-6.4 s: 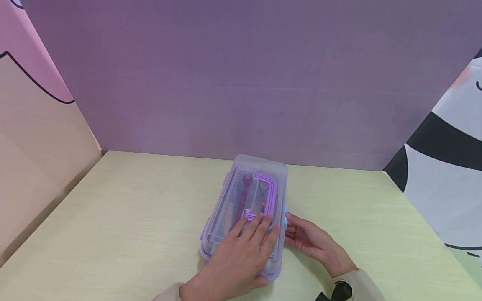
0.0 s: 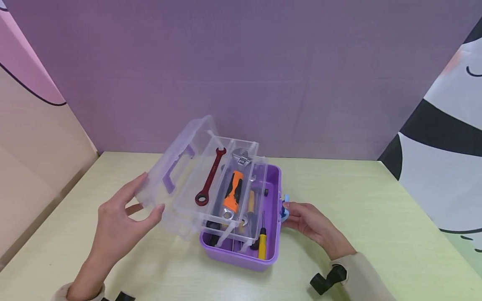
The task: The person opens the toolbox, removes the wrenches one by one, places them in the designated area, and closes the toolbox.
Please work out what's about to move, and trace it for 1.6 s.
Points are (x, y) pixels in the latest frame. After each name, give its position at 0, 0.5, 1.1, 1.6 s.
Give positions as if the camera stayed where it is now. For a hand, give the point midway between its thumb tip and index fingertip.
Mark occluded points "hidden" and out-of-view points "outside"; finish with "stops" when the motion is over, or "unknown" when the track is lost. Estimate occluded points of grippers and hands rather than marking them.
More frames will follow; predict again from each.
purple toolbox with clear lid: (235, 209) (240, 212) (248, 213) (248, 213)
left hand: (168, 188) (166, 194) (168, 202) (171, 205)
right hand: (287, 205) (295, 208) (303, 211) (304, 210)

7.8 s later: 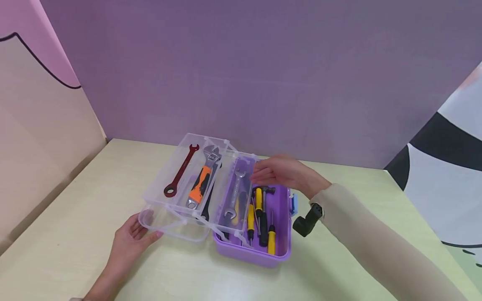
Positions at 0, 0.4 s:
right hand: (262, 168) (250, 171)

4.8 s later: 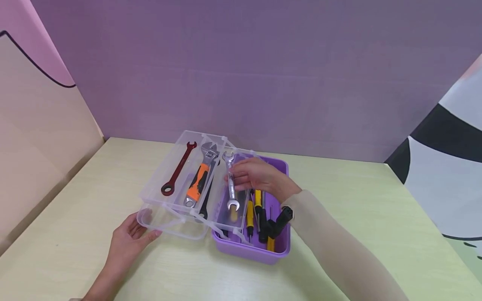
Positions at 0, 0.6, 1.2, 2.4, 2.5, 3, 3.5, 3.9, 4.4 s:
silver open-ended wrench: (231, 180) (242, 181) (255, 180) (286, 182) (289, 183) (303, 189) (309, 196) (309, 200) (310, 207)
right hand: (239, 170) (249, 173) (261, 172) (290, 174) (292, 174) (305, 180) (312, 188) (312, 191) (313, 198)

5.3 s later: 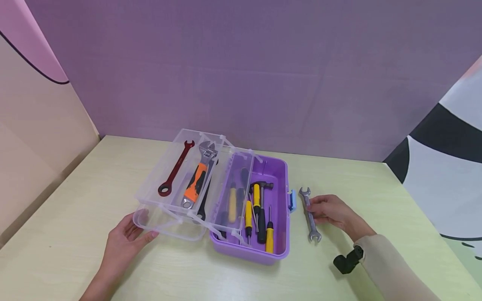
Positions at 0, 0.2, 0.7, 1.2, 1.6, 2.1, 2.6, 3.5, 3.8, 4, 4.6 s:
right hand: (311, 206) (311, 205) (312, 206) (315, 207) (314, 207) (314, 206) (314, 200) (299, 176) (287, 170) (280, 167) (254, 165)

